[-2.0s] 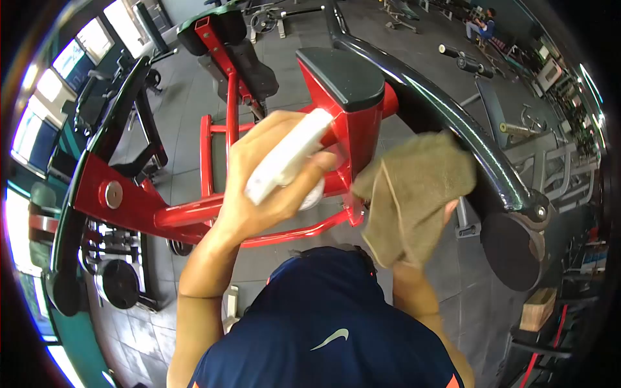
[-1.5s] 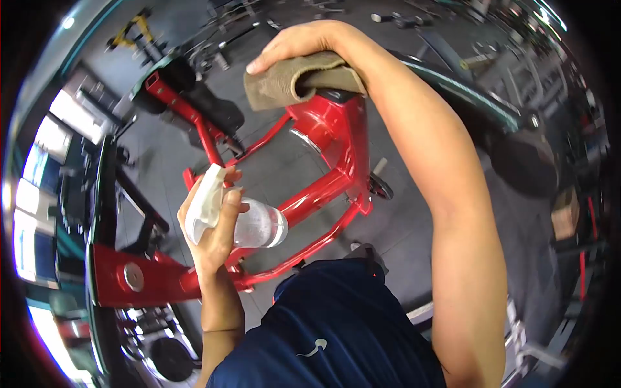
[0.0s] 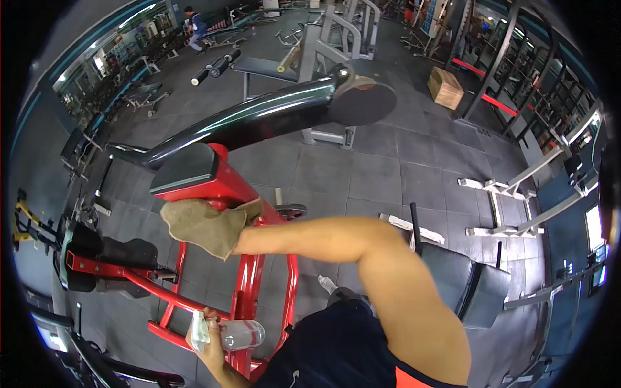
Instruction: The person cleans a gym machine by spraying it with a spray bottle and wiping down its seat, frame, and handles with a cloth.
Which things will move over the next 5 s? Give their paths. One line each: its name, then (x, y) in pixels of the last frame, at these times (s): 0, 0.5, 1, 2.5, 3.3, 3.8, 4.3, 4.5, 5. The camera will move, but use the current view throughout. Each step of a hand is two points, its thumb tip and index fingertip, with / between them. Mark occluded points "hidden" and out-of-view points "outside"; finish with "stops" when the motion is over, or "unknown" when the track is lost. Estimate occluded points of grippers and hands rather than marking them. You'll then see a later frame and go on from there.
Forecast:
clear spray bottle with white trigger head: (230, 334) (234, 344) (240, 317) (255, 306) (233, 329) (230, 344) (242, 355) (243, 357) (238, 352)
olive green cleaning cloth: (207, 225) (218, 171) (194, 166) (198, 149) (243, 227) (211, 220) (207, 226) (242, 231) (202, 169)
left hand: (210, 319)/(204, 309) (213, 332)/(203, 319) (224, 301)/(213, 288) (240, 297)/(230, 288) (236, 316)/(228, 308) (233, 335)/(226, 325) (242, 347)/(236, 333) (241, 349)/(234, 336) (230, 344)/(231, 340)
right hand: (189, 232)/(173, 224) (210, 204)/(196, 163) (177, 189)/(178, 162) (188, 147)/(179, 138) (237, 262)/(226, 246) (205, 230)/(190, 221) (219, 234)/(229, 209) (264, 216)/(251, 208) (188, 202)/(167, 161)

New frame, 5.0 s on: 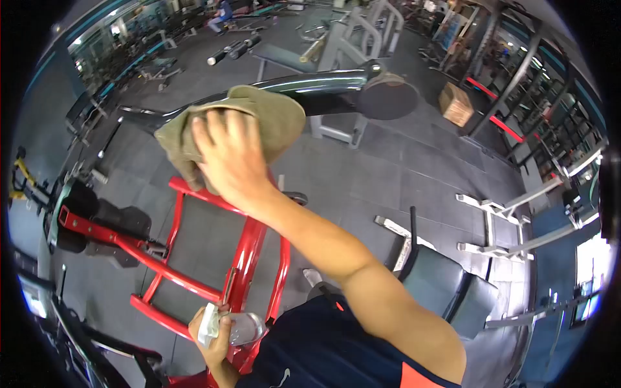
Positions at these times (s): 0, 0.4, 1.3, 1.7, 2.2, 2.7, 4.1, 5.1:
clear spray bottle with white trigger head: (233, 328) (232, 323) (245, 349) (233, 346) (237, 342) (248, 361) (261, 346) (286, 247)
olive green cleaning cloth: (231, 131) (284, 169) (236, 262) (241, 248) (254, 225) (249, 247) (288, 282) (340, 224)
left hand: (227, 318)/(227, 314) (226, 313)/(225, 309) (237, 347)/(225, 342) (224, 341)/(216, 337) (233, 335)/(226, 334) (245, 355)/(236, 352) (263, 339)/(257, 327) (307, 229)/(308, 218)
right hand: (209, 163)/(198, 116) (262, 177)/(256, 156) (234, 266)/(242, 263) (240, 245)/(246, 241) (253, 209)/(275, 201) (251, 247)/(266, 238) (303, 263)/(286, 272) (358, 200)/(355, 207)

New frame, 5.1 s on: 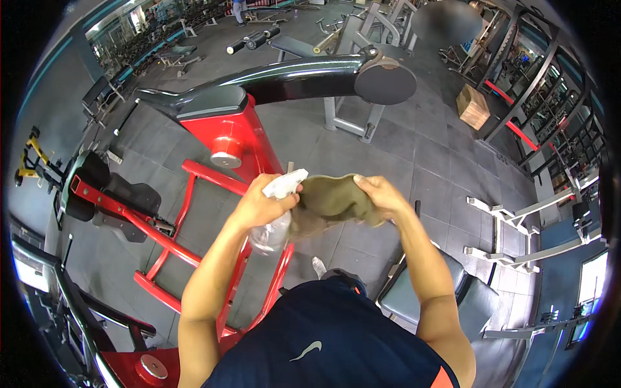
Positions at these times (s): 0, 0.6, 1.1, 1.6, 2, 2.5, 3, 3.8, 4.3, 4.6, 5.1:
clear spray bottle with white trigger head: (275, 217) (340, 248) (429, 275) (485, 281) (410, 281) (404, 257) (282, 280) (240, 276) (255, 264) (276, 265) (277, 266)
olive green cleaning cloth: (332, 202) (374, 242) (447, 314) (509, 294) (451, 288) (448, 276) (402, 141) (221, 97) (313, 102) (287, 179) (289, 174)
left hand: (296, 201)/(300, 191) (346, 258)/(366, 248) (437, 290)/(446, 291) (484, 286)/(493, 288) (413, 291)/(419, 294) (410, 264)/(421, 256) (286, 277)/(291, 257) (242, 282)/(244, 267) (262, 261)/(260, 247) (278, 266)/(279, 254) (279, 265)/(278, 252)
right hand: (353, 181)/(351, 189) (378, 244)/(371, 244) (452, 311)/(460, 303) (501, 319)/(506, 317) (423, 318)/(427, 315) (429, 290)/(442, 276) (395, 179)/(387, 152) (204, 95)/(210, 88) (289, 137)/(288, 128) (285, 177)/(282, 175) (289, 161)/(278, 164)

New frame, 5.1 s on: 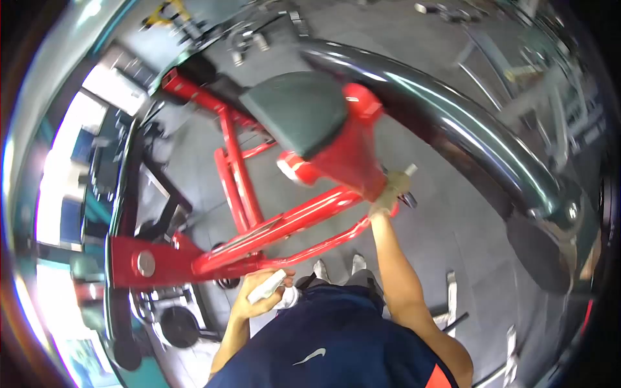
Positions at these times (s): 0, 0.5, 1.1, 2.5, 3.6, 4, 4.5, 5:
clear spray bottle with white trigger head: (276, 291) (241, 306) (185, 282) (193, 220) (189, 233) (188, 238) (183, 235) (182, 228)
olive green cleaning cloth: (390, 191) (257, 220) (232, 234) (236, 122) (238, 129) (248, 187) (256, 186) (250, 202)
left hand: (279, 291)/(289, 282) (245, 304)/(246, 295) (187, 282)/(189, 273) (194, 221)/(195, 216) (192, 236)/(190, 229) (193, 237)/(191, 229) (187, 235)/(184, 229) (184, 229)/(185, 225)
right hand: (399, 180)/(388, 172) (246, 223)/(267, 221) (223, 233)/(238, 232) (225, 124)/(232, 120) (234, 145)/(233, 134) (250, 216)/(258, 207) (256, 216)/(263, 213) (241, 229)/(251, 227)

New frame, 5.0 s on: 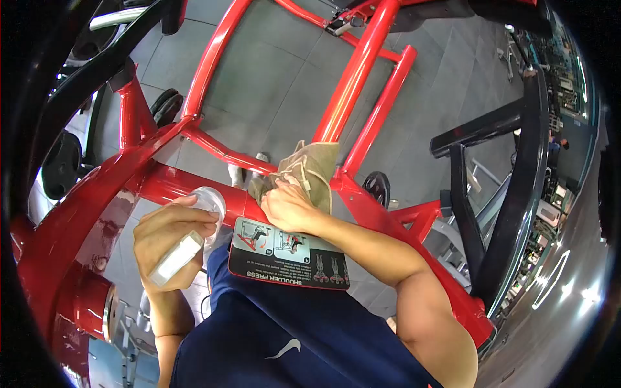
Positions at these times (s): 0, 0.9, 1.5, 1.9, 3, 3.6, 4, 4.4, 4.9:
clear spray bottle with white trigger head: (194, 236) (206, 246) (193, 266) (199, 286) (208, 237) (238, 237) (235, 297) (248, 283) (258, 207)
olive green cleaning cloth: (303, 175) (323, 121) (341, 111) (305, 162) (350, 89) (365, 50) (308, 182) (394, 213) (401, 231)
left hand: (200, 243)/(206, 232) (208, 247)/(220, 234) (199, 266)/(210, 256) (206, 289)/(220, 282) (219, 253)/(237, 238) (255, 258)/(265, 246) (242, 304)/(256, 303) (265, 292)/(285, 282) (290, 240)/(290, 224)
right hand: (265, 208)/(277, 210) (298, 130)/(356, 96) (306, 102)/(373, 77) (275, 198)/(310, 151) (340, 69)/(356, 64) (379, 30)/(368, 30) (322, 163)/(299, 165) (432, 212)/(412, 200) (426, 229)/(411, 222)

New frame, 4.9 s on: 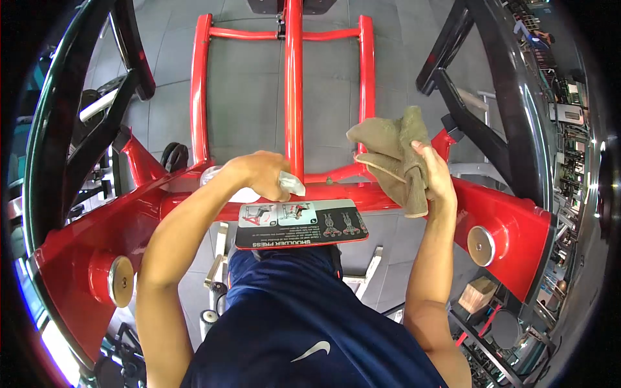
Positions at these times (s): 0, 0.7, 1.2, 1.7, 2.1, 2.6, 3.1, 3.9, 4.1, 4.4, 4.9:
clear spray bottle with white trigger head: (247, 184) (213, 225) (205, 260) (201, 265) (199, 245) (193, 293) (203, 296) (198, 297) (191, 266) (199, 189) (230, 158)
olive green cleaning cloth: (396, 158) (319, 188) (259, 181) (286, 195) (310, 190) (263, 219) (276, 215) (325, 126) (281, 110) (299, 103) (292, 59)
left hand: (285, 204)/(285, 193) (232, 232)/(229, 215) (227, 259)/(220, 243) (231, 279)/(224, 259) (240, 258)/(233, 239) (215, 310)/(212, 294) (222, 314)/(219, 298) (218, 308)/(211, 291) (214, 269)/(200, 250) (231, 193)/(227, 185) (269, 164)/(264, 160)
right hand: (416, 141)/(405, 146) (306, 213)/(309, 214) (231, 184)/(252, 193) (267, 190)/(272, 190) (307, 177)/(306, 184) (245, 228)/(249, 216) (258, 224)/(269, 210) (323, 93)/(313, 100) (273, 123)/(279, 109) (273, 148)/(282, 142) (293, 50)/(290, 45)

